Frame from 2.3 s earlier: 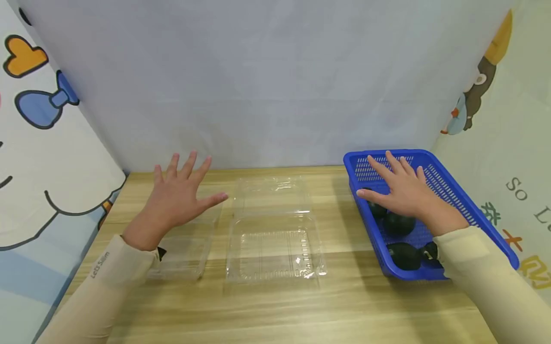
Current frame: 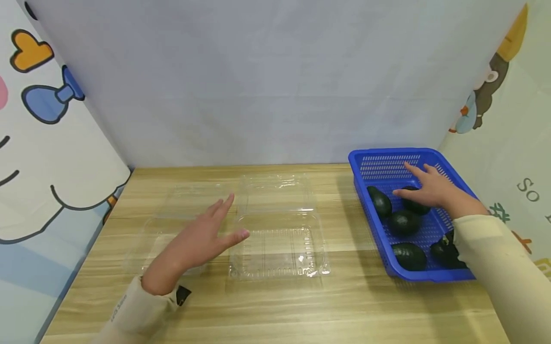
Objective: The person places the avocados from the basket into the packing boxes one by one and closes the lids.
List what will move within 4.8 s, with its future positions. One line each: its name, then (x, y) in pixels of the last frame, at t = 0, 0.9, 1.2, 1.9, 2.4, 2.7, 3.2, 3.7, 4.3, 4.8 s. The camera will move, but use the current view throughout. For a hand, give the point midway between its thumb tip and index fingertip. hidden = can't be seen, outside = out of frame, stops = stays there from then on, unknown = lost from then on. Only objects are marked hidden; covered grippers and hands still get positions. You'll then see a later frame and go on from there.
dark green avocado: (415, 201) (415, 201) (415, 201) (415, 201) (413, 198) (411, 186) (394, 172) (370, 171) (342, 181) (321, 194)
left hand: (238, 210) (243, 214) (240, 218) stops
right hand: (390, 177) (387, 183) (387, 185) (390, 189) (393, 191) (391, 180) (375, 170) (351, 169) (326, 181) (306, 195)

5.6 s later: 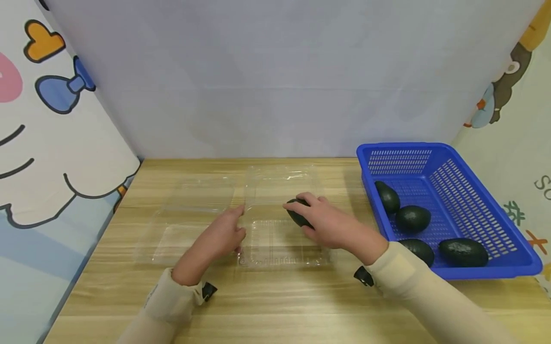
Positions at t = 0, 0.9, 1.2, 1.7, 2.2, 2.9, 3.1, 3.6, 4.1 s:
dark green avocado: (300, 213) (296, 226) (296, 224) (297, 223) stops
right hand: (288, 214) (285, 227) (286, 226) (294, 218) (321, 191) (372, 166) (384, 166) (400, 180) (399, 193)

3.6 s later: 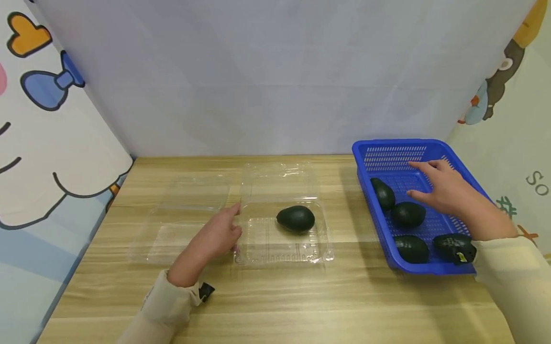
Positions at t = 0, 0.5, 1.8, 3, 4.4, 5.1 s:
dark green avocado: (454, 247) (454, 247) (454, 247) (444, 233) (425, 184) (371, 188)
right hand: (396, 177) (395, 190) (417, 230) (413, 229) (394, 185) (345, 186)

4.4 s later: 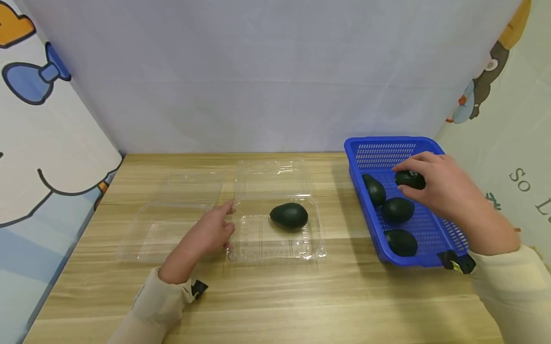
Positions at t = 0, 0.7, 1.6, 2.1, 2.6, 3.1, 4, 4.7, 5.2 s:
dark green avocado: (415, 180) (362, 183) (306, 219) (293, 244) stops
right hand: (385, 182) (338, 183) (288, 217) (276, 243) (276, 244) (275, 244) (297, 224) (350, 172) (364, 161)

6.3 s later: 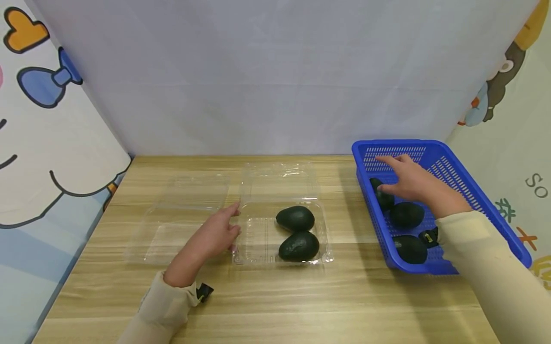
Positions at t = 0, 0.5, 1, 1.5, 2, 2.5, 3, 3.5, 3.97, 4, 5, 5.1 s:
dark green avocado: (382, 194) (382, 194) (380, 191) (380, 191) (380, 192) (385, 184) (382, 167) (356, 167) (325, 177) (323, 178) (264, 216) (259, 220)
right hand: (367, 172) (362, 183) (362, 188) (363, 189) (364, 192) (368, 183) (363, 168) (340, 168) (312, 180) (310, 181) (255, 219) (250, 223)

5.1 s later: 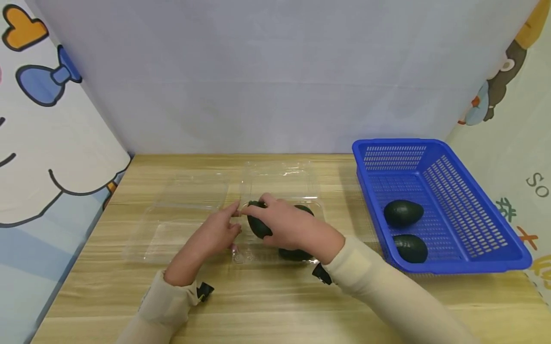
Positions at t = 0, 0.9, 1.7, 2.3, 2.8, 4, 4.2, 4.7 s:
dark green avocado: (260, 220) (259, 231) (258, 233) (254, 236) stops
left hand: (239, 209) (239, 210) (239, 210) (240, 210) (238, 207) (245, 193) (246, 192) (241, 186)
right hand: (251, 222) (250, 232) (251, 226) (267, 199) (286, 185) (301, 183) (301, 182) (303, 176)

